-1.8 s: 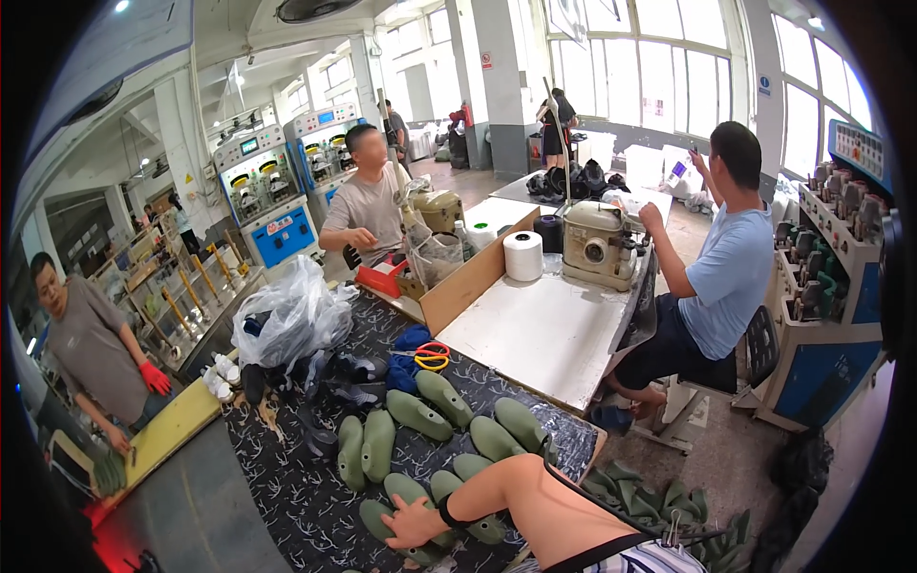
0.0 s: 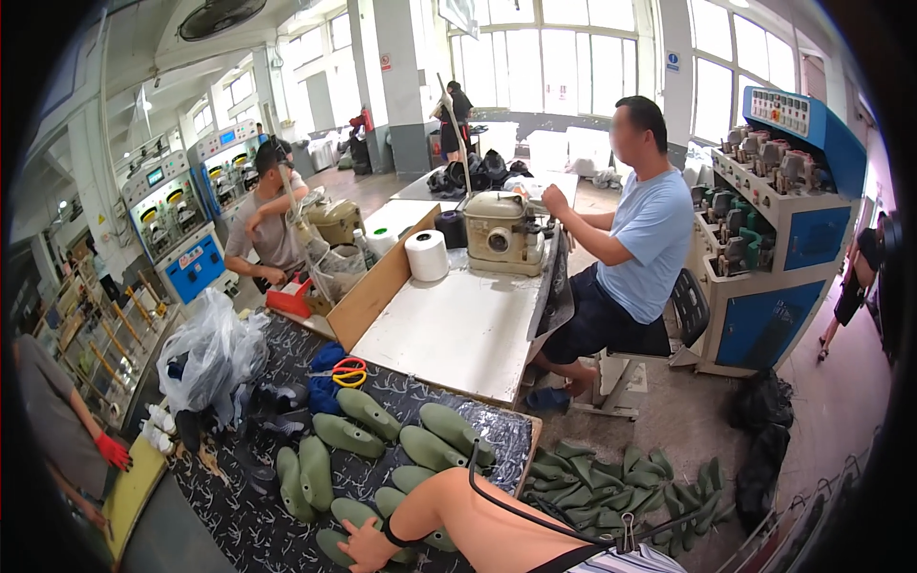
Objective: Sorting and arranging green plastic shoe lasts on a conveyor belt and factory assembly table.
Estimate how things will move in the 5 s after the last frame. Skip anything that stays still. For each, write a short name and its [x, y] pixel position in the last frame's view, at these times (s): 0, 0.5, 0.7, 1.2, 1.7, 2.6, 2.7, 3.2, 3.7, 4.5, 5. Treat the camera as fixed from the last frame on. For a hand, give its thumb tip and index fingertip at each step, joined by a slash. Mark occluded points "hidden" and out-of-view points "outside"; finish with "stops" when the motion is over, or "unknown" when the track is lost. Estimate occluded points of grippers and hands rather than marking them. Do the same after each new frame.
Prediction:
right hand: [361, 563]/[347, 542] [362, 562]/[349, 542] [367, 563]/[353, 541] outside/[358, 566] outside outside outside outside [319, 560]/[319, 546] [325, 572]/[341, 569] outside/[378, 564]

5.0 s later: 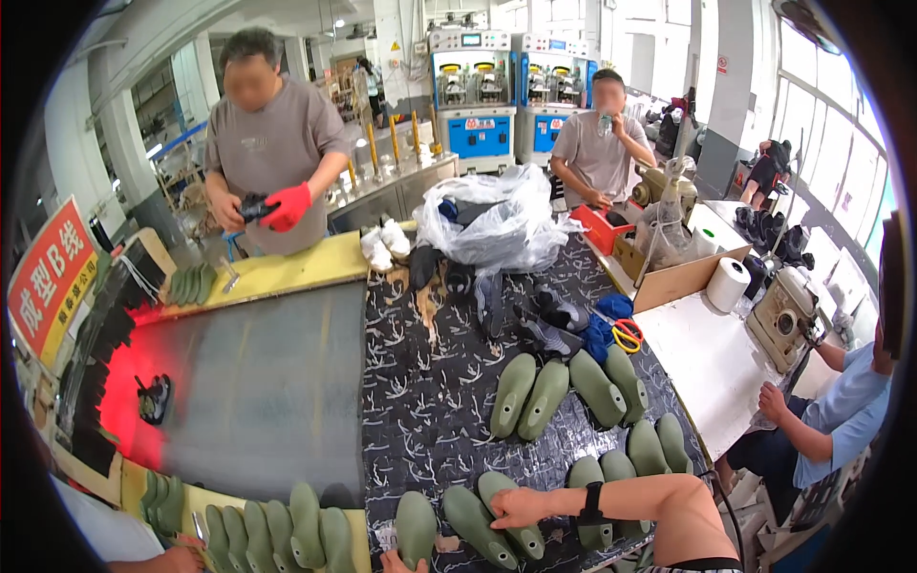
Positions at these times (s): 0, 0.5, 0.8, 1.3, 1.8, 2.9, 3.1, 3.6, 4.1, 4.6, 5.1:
right hand: [491, 525]/[505, 512] [496, 521]/[484, 504] [513, 537]/[511, 498] [499, 510]/[500, 466] [514, 513]/[513, 480] unknown

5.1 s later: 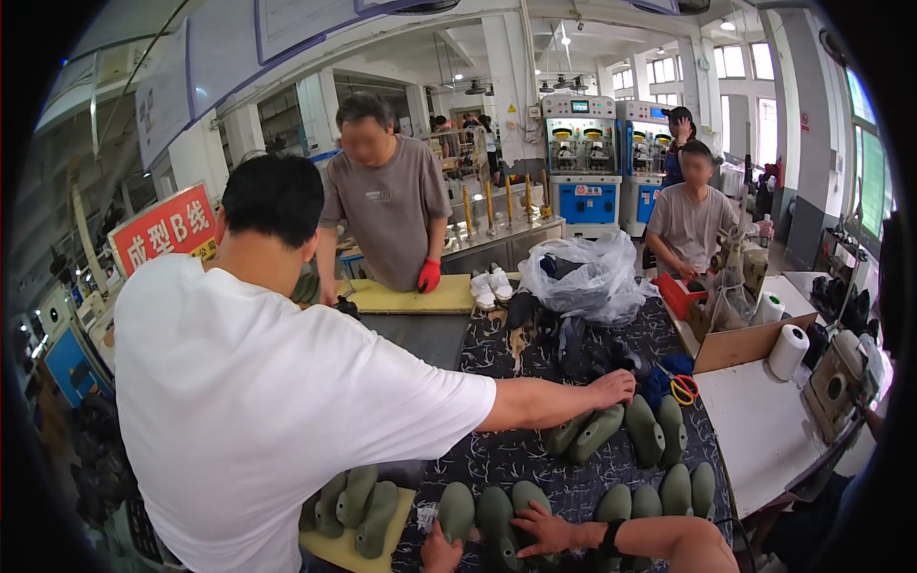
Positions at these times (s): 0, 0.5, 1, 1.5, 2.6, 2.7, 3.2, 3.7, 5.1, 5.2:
left hand: [458, 541]/[434, 521] [456, 541]/[432, 521] [457, 544]/[434, 522] [459, 540]/[436, 519] [465, 542]/[441, 524] [466, 542]/[442, 524] [469, 539]/[446, 522] [470, 540]/[447, 522] [320, 454]/[304, 449] [315, 454]/[299, 448]

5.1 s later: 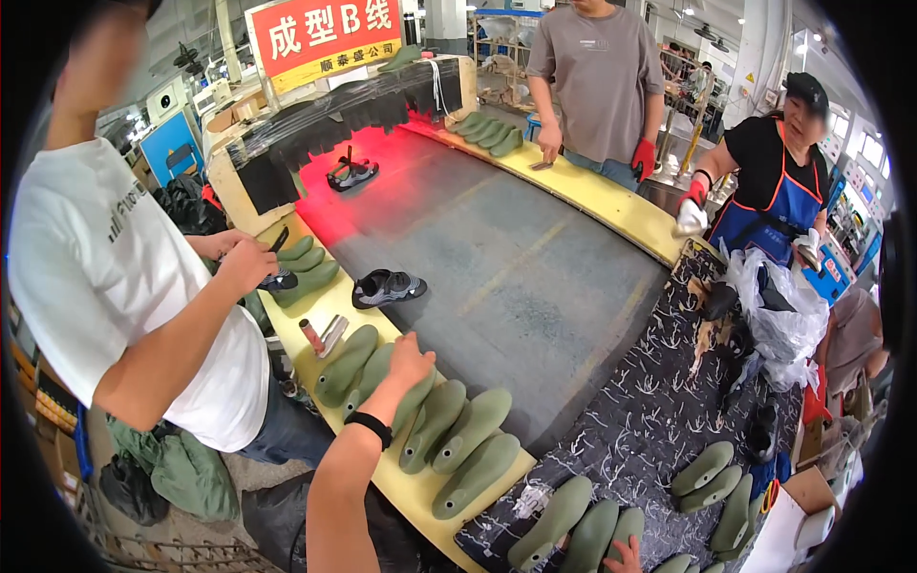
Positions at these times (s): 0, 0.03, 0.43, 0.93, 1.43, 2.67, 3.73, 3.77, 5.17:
black and grey shoe upper: [388, 288] [388, 288] [384, 289] [393, 300] [377, 324] [388, 326] stops
left hand: [435, 354]/[415, 335] [428, 350]/[408, 331] [385, 317]/[366, 292] [380, 315]/[377, 311] [370, 335]/[366, 329] [554, 539]/[559, 521] [546, 541]/[559, 523] [546, 541]/[559, 522] [363, 398]/[347, 364]

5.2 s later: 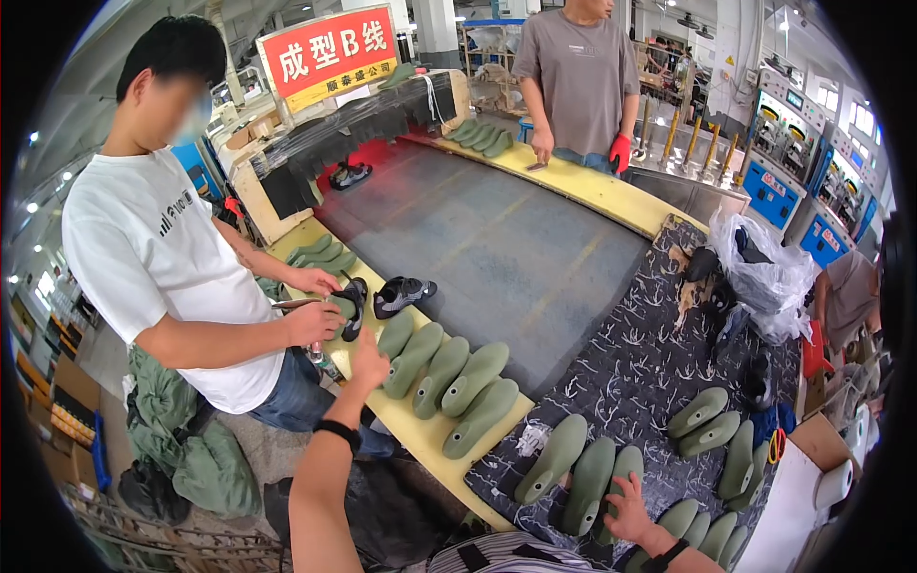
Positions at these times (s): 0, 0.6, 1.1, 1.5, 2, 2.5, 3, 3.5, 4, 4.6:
left hand: [374, 358]/[359, 331] [413, 403]/[401, 377] [402, 378]/[392, 360] [505, 429]/[495, 408] [377, 340]/[358, 317] [498, 440]/[485, 417] [554, 480]/[561, 456] [551, 483]/[558, 460] [556, 484]/[558, 464] [547, 464]/[550, 451]

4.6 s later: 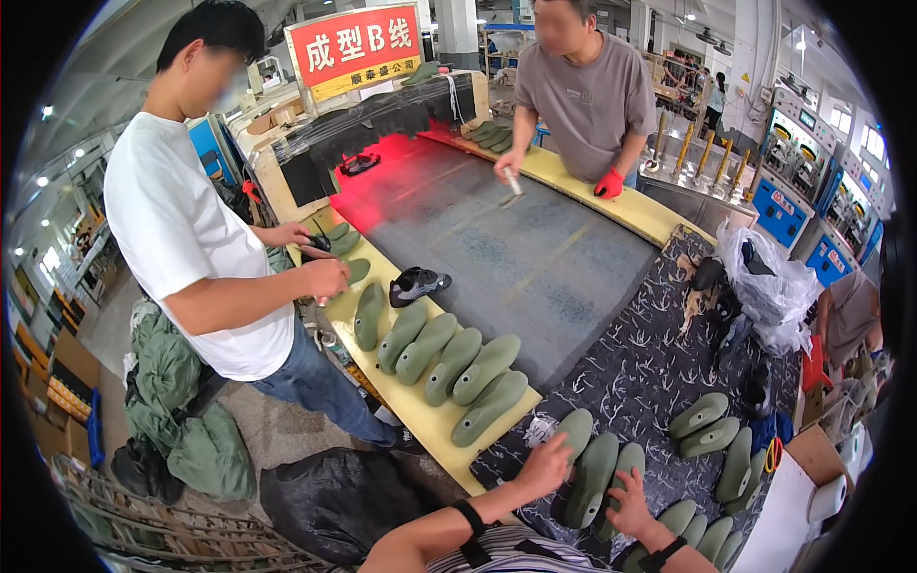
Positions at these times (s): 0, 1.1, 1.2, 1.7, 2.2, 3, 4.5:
left hand: [561, 457]/[565, 445] [414, 355]/[401, 333] [416, 364]/[403, 343] [414, 381]/[403, 369] [476, 372]/[471, 351] [507, 411]/[503, 391] [566, 471]/[574, 453]

